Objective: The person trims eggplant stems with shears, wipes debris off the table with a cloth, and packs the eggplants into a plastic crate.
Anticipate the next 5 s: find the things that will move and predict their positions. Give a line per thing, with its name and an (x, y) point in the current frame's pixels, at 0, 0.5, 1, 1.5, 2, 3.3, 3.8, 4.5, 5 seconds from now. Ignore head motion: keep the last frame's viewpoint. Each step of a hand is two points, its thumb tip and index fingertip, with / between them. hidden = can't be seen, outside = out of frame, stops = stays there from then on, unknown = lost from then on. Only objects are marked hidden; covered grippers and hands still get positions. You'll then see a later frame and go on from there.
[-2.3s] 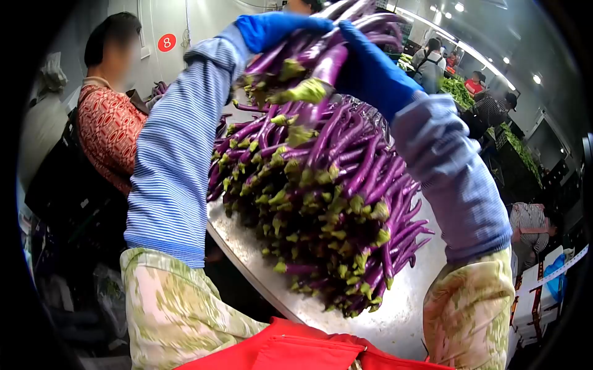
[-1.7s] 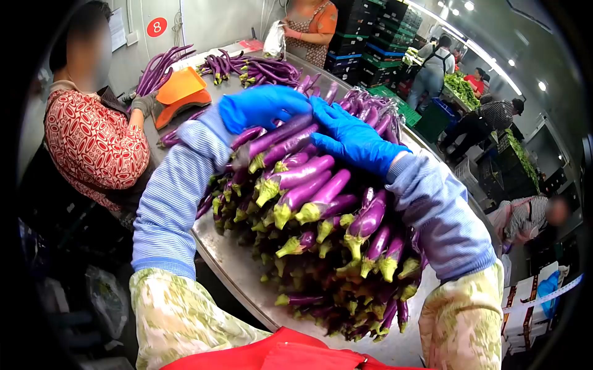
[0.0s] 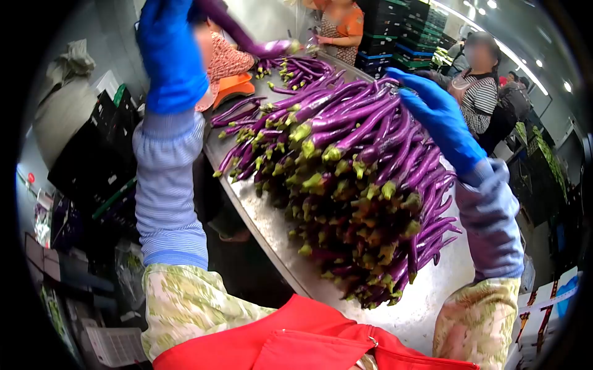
long purple eggplant: (232, 28) (181, 307) (182, 346) hidden hidden hidden hidden hidden hidden
red-handled shears: hidden hidden hidden hidden (450, 369) (450, 356) outside (453, 360) (453, 360)
left hand: outside (182, 308)/(181, 288) (191, 347)/(183, 337) (211, 352)/(197, 343) (341, 339)/(353, 329) outside (453, 355)/(453, 355) (473, 306)/(486, 292) (462, 364)/(485, 353)
right hand: (402, 96)/(395, 76) (426, 331)/(413, 315) (373, 363)/(361, 352) (355, 360)/(343, 351) (364, 358)/(358, 344) (444, 357)/(455, 350) outside (459, 366)/(468, 360) outside/(476, 368)

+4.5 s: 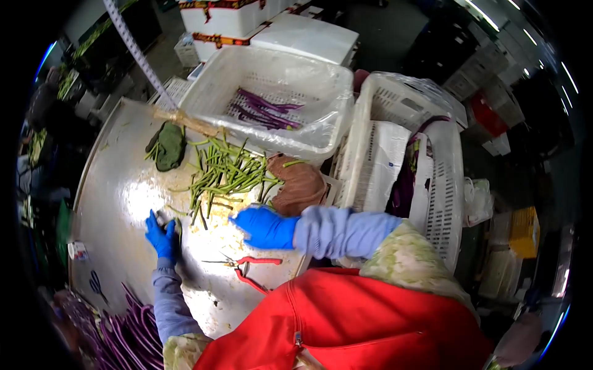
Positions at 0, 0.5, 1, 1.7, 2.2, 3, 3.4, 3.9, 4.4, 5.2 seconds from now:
brown cloth: (298, 185) (298, 185) (298, 185) (278, 191) (279, 162) (286, 187) (286, 187) (295, 193) (304, 199) (311, 200)
pile of cut green stems: (227, 176) (230, 165) (231, 169) (232, 168) (229, 172) (229, 172) (221, 168) (230, 161) (219, 164) (212, 164)
left hand: (173, 222)/(152, 210) (249, 207)/(226, 171) (199, 168)/(181, 160) (206, 155)/(199, 147) (308, 237)/(315, 228) (256, 268)/(258, 252) (250, 257)/(230, 227) (249, 180)/(232, 158) (273, 194)/(262, 161) (243, 171)/(231, 148)
right hand: (246, 234)/(235, 218) (276, 169)/(262, 151) (259, 176)/(245, 159) (267, 179)/(252, 154) (292, 157)/(280, 130) (264, 234)/(248, 228) (246, 211)/(234, 202) (289, 200)/(284, 195) (297, 177)/(291, 169) (273, 185)/(273, 166)

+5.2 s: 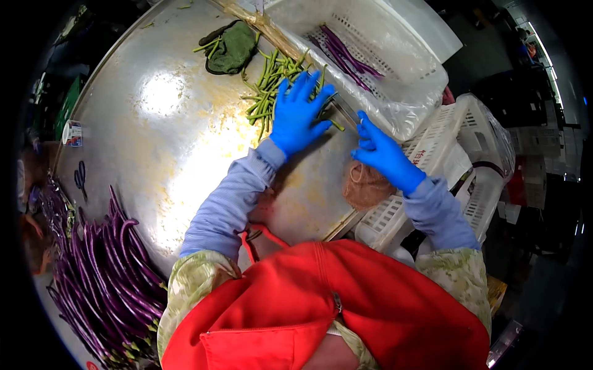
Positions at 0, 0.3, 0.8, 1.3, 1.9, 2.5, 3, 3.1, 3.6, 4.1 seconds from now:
red-handled shears: (252, 234) (252, 234) (252, 234) (252, 234) (252, 234) (252, 234) (252, 234) (252, 234) (240, 236) (245, 247)
pile of cut green stems: (285, 91) (297, 93) (296, 89) (506, 21) hidden hidden hidden hidden hidden hidden
left hand: (324, 118)/(326, 87) (286, 83)/(267, 59) (293, 84)/(287, 71) (536, 70)/(542, 47) (477, 55)/(479, 60) (252, 152)/(232, 130) (294, 152)/(270, 107) (290, 198)/(274, 162) (277, 263)/(268, 239) (266, 272)/(255, 254)
right hand: (354, 152)/(357, 130) (326, 98)/(320, 107) (305, 70)/(286, 69) (550, 78)/(529, 51) (505, 136)/(502, 137) (322, 141)/(316, 101) (350, 77)/(347, 56) (365, 94)/(362, 74) (374, 210)/(372, 189) (368, 254)/(366, 240)

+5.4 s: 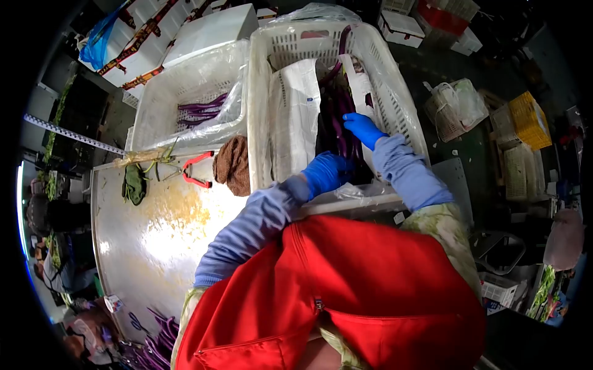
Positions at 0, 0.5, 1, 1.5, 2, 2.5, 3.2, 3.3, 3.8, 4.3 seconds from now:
white paper liner sheet: (295, 116) (282, 162) (286, 157) stops
bunch of long-stemmed eggplants: hidden (305, 125) (305, 125) (301, 125) (310, 114) (314, 119) (320, 57) (313, 46) hidden (125, 263)
left hand: (346, 174)/(349, 167) (279, 129)/(274, 126) (293, 87)/(281, 83) (300, 86)/(285, 78) (309, 82)/(300, 75) (308, 90)/(305, 94) (327, 66)/(301, 42) (332, 54)/(298, 20) unknown
right hand: (341, 124)/(341, 117) (344, 109)/(351, 100) (297, 93)/(317, 78) (292, 92)/(306, 82) (306, 75)/(299, 78) (325, 94)/(325, 92) (333, 57)/(324, 56) (345, 39)/(334, 36) unknown

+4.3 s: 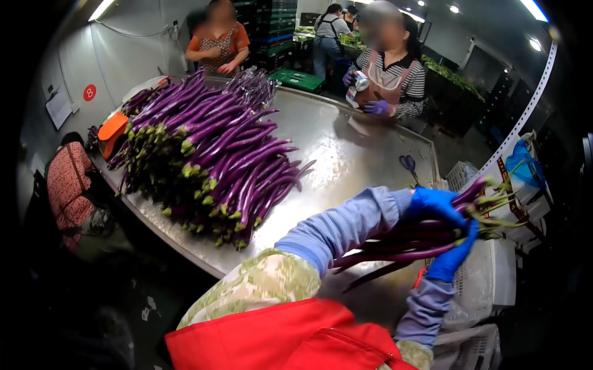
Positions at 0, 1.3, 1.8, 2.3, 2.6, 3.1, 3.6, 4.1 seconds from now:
white paper liner sheet: (407, 350) (407, 350) (407, 350) (407, 350) (407, 350) (407, 350) (432, 354) (432, 350)
bunch of long-stemmed eggplants: (422, 231) (364, 243) (366, 244) (371, 247) (376, 253) (388, 255) stops
left hand: (462, 230)/(474, 218) (349, 221)/(349, 213) (330, 205)/(327, 194) (338, 236)/(335, 220) (350, 287)/(368, 277) (376, 290)/(390, 290) outside (463, 351)/(466, 344)
right hand: (476, 225)/(468, 213) (393, 274)/(387, 273) (395, 281)/(393, 279) (389, 275)/(380, 272) (386, 277)/(377, 274) (456, 364)/(461, 358) (454, 352)/(452, 349) outside

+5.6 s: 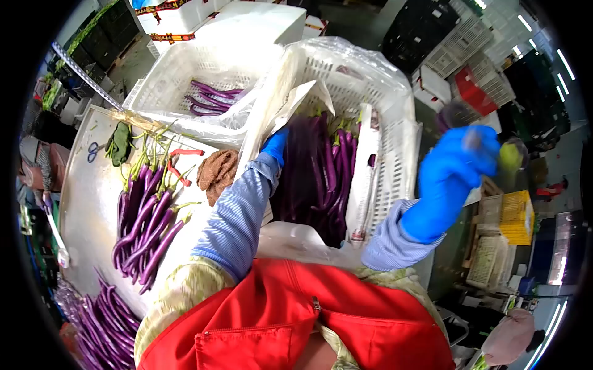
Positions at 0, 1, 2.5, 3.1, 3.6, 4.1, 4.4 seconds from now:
bunch of long-stemmed eggplants: (310, 171) (308, 176) (308, 174) (310, 174) (315, 172) (337, 139) (354, 130)
left hand: (282, 128)/(288, 128) (296, 122)/(292, 116) (304, 138)/(294, 131) (311, 147)/(302, 133) (317, 157)/(304, 144) (343, 159)/(322, 120) (359, 163)/(333, 103)
right hand: (498, 149)/(500, 139) (317, 144)/(309, 133) (318, 129)/(316, 123) (319, 127)/(319, 120) (323, 135)/(324, 127) (361, 114)/(353, 103) (387, 95)/(388, 65)

